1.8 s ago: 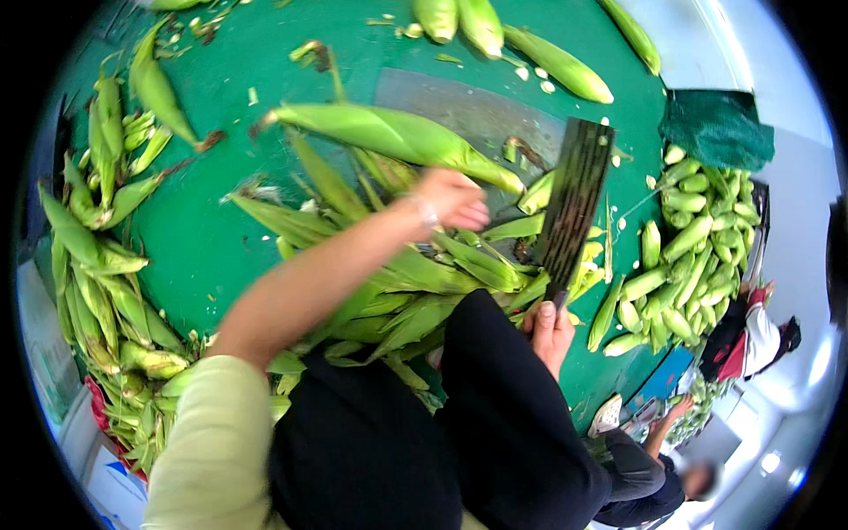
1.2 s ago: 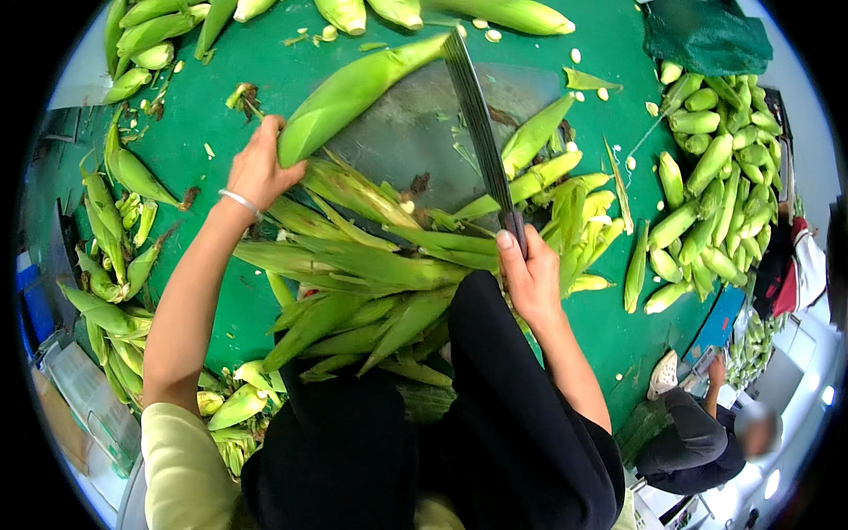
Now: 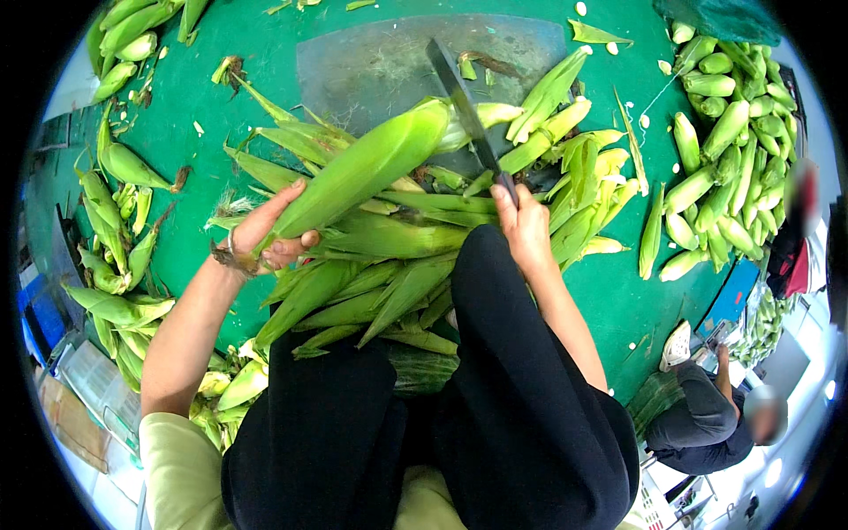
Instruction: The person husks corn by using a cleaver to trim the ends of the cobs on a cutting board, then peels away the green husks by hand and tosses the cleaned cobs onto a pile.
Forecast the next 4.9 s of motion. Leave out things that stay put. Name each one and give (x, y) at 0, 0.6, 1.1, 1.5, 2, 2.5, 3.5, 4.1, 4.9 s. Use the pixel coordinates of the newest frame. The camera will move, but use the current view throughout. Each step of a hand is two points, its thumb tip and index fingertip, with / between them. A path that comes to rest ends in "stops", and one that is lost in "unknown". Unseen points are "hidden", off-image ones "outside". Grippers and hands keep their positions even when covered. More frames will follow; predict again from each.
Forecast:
dark cleaver: (465, 113) (552, 106) (497, 114) (452, 93) (465, 93) (451, 113) (455, 133) (455, 149) (502, 112)
ear of corn in green husk: (360, 170) (315, 138) (365, 66) (363, 160) (357, 178) (368, 185) hidden hidden hidden
ear of corn in green husk: (106, 307) (106, 307) (106, 307) (106, 307) (106, 307) (106, 307) (106, 307) (127, 302) (201, 203)
left hand: (295, 182)/(322, 219) (220, 166)/(247, 103) (381, 101)/(350, 74) (341, 176)/(330, 151) (317, 158)/(370, 186) (333, 166)/(388, 184) (196, 302)/(186, 302) (161, 247)/(168, 246) (179, 287)/(163, 269)
right hand: (492, 186)/(504, 198) (558, 197)/(554, 222) (519, 193)/(525, 212) (486, 169)/(497, 187) (487, 166)/(489, 191) (485, 186)/(505, 196) (496, 217)/(512, 225) (514, 226)/(530, 240) (528, 229)/(528, 254)

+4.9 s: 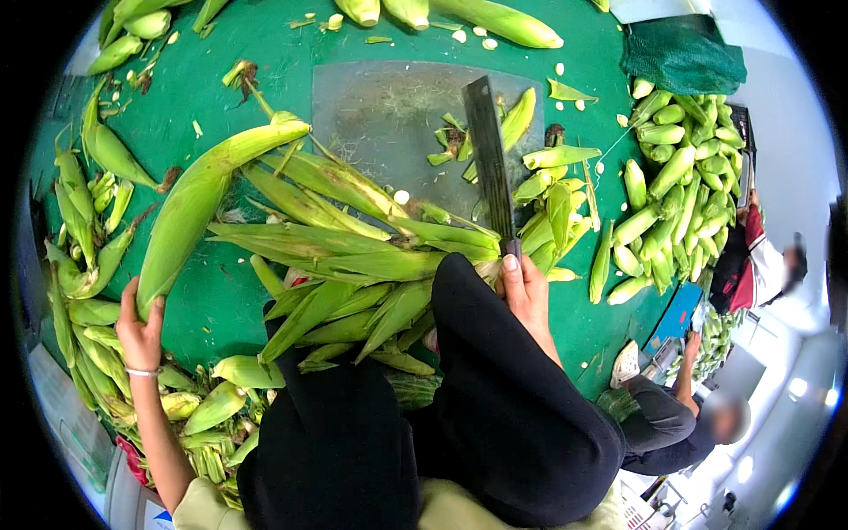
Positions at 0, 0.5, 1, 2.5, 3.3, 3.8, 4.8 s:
dark cleaver: (489, 159) (472, 110) (602, 137) (502, 135) (458, 114) (445, 103) (461, 130)
ear of corn in green husk: (188, 212) (303, 148) (372, 182) (363, 185) (355, 131) (349, 126) (406, 165)
left hand: (154, 301)/(137, 279) (187, 207)/(185, 211) (298, 218)/(268, 212) (287, 234)/(269, 230) (286, 140)/(277, 179) (275, 124)/(254, 142) (359, 163)/(359, 150)
right hand: (507, 256)/(503, 277) (489, 229)/(498, 234) (572, 208)/(541, 220) (492, 224)/(502, 237) (468, 181)/(461, 207) (460, 157)/(453, 187) (482, 197)/(478, 216)

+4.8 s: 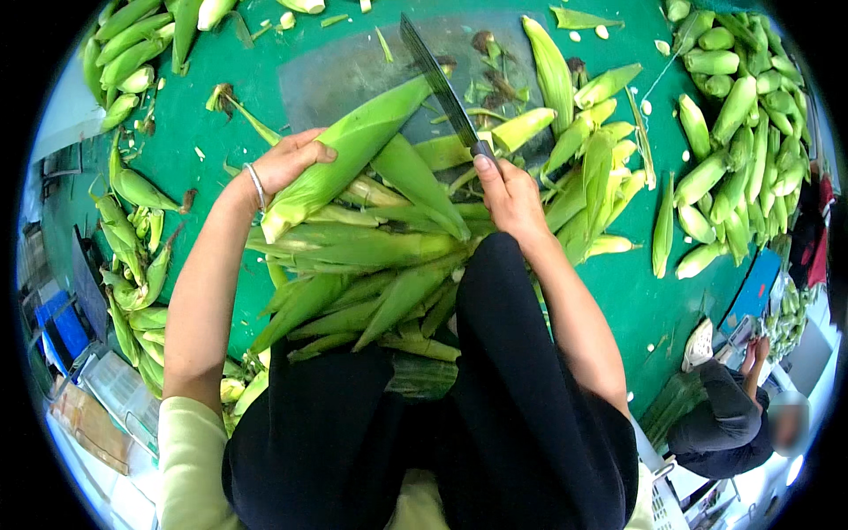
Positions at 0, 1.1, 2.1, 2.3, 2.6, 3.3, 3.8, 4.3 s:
dark cleaver: (440, 86) (445, 109) (395, 123) (448, 94) (473, 76) (443, 86) (482, 78) (400, 56)
ear of corn in green husk: hidden hidden (193, 323) (222, 187) (353, 146) (343, 143) (334, 149) (326, 197)
left hand: (329, 152)/(341, 135) (98, 154)/(122, 118) (189, 336)/(204, 316) (225, 284)/(218, 258) (301, 219)/(288, 174) (295, 195)/(267, 175) (276, 208)/(262, 194) (249, 243)/(232, 187)
right hand: (479, 160)/(489, 182) (486, 192)/(490, 215) (464, 223)/(481, 249) (493, 220)/(498, 244) (502, 188)/(511, 207) (474, 156)/(482, 180) (484, 181)/(512, 191) (438, 150)/(463, 140)

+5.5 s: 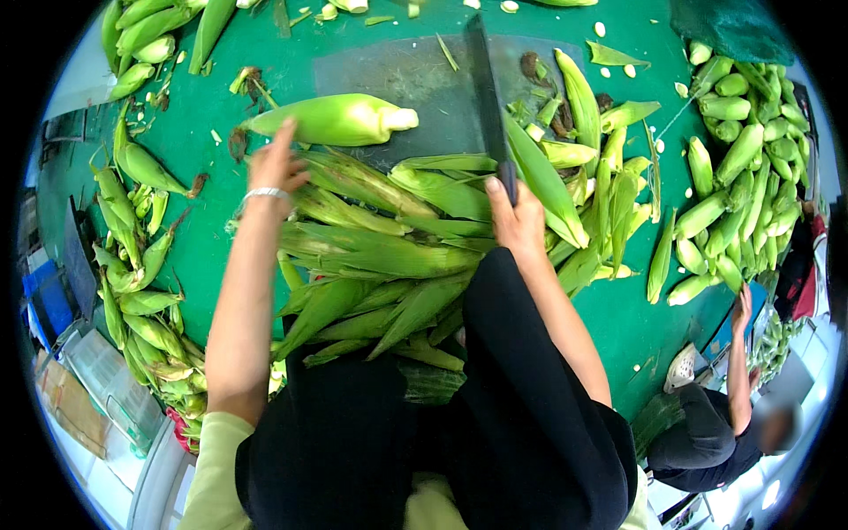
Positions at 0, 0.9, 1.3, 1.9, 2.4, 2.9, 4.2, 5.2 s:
dark cleaver: (488, 99) (442, 89) (472, 105) (453, 129) (504, 130) (519, 126) (522, 99) (480, 80)
ear of corn in green husk: (331, 121) (358, 157) (317, 156) hidden hidden hidden hidden hidden
ear of corn in green husk: (275, 369) (275, 369) (275, 369) (275, 369) (287, 369) (144, 285) (347, 135) (350, 138)
left hand: (284, 122)/(276, 132) (348, 174)/(355, 134) (274, 113)/(319, 118) (207, 281)/(206, 278) (292, 368)/(282, 334) (189, 319)/(159, 287) (351, 144)/(381, 125) (278, 164)/(284, 158)
right hand: (485, 179)/(496, 200) (478, 165)/(485, 182) (507, 184)/(501, 210) (500, 226)/(505, 241) (545, 222)/(538, 240) (546, 234)/(537, 255) (532, 189)/(528, 214) (480, 166)/(485, 178)

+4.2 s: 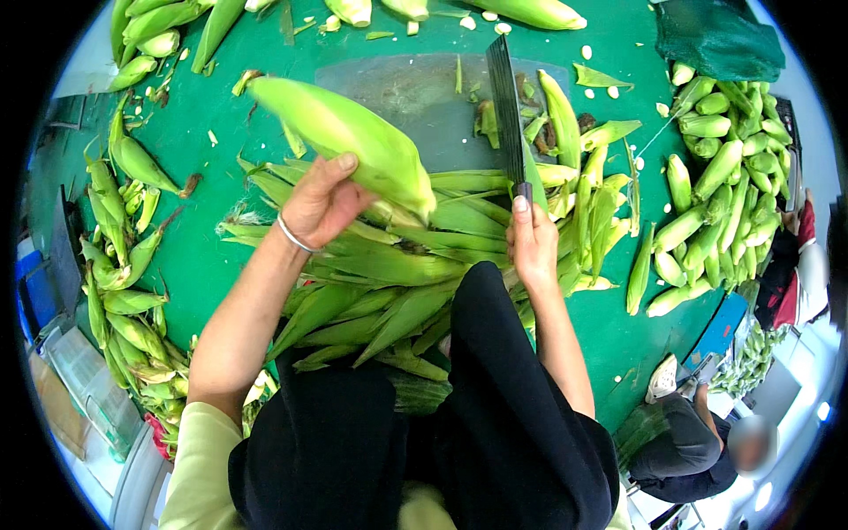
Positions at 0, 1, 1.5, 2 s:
dark cleaver: (507, 117) (469, 97) (484, 114) (419, 100)
ear of corn in green husk: (351, 139) (347, 145) (332, 151) (355, 169)
left hand: (348, 151)/(375, 136) (273, 169)/(278, 164) (296, 179)/(280, 144) (373, 186)/(372, 135)
right hand: (515, 201)/(511, 226) (466, 178)/(470, 190) (490, 186)/(507, 171) (400, 166)/(406, 156)

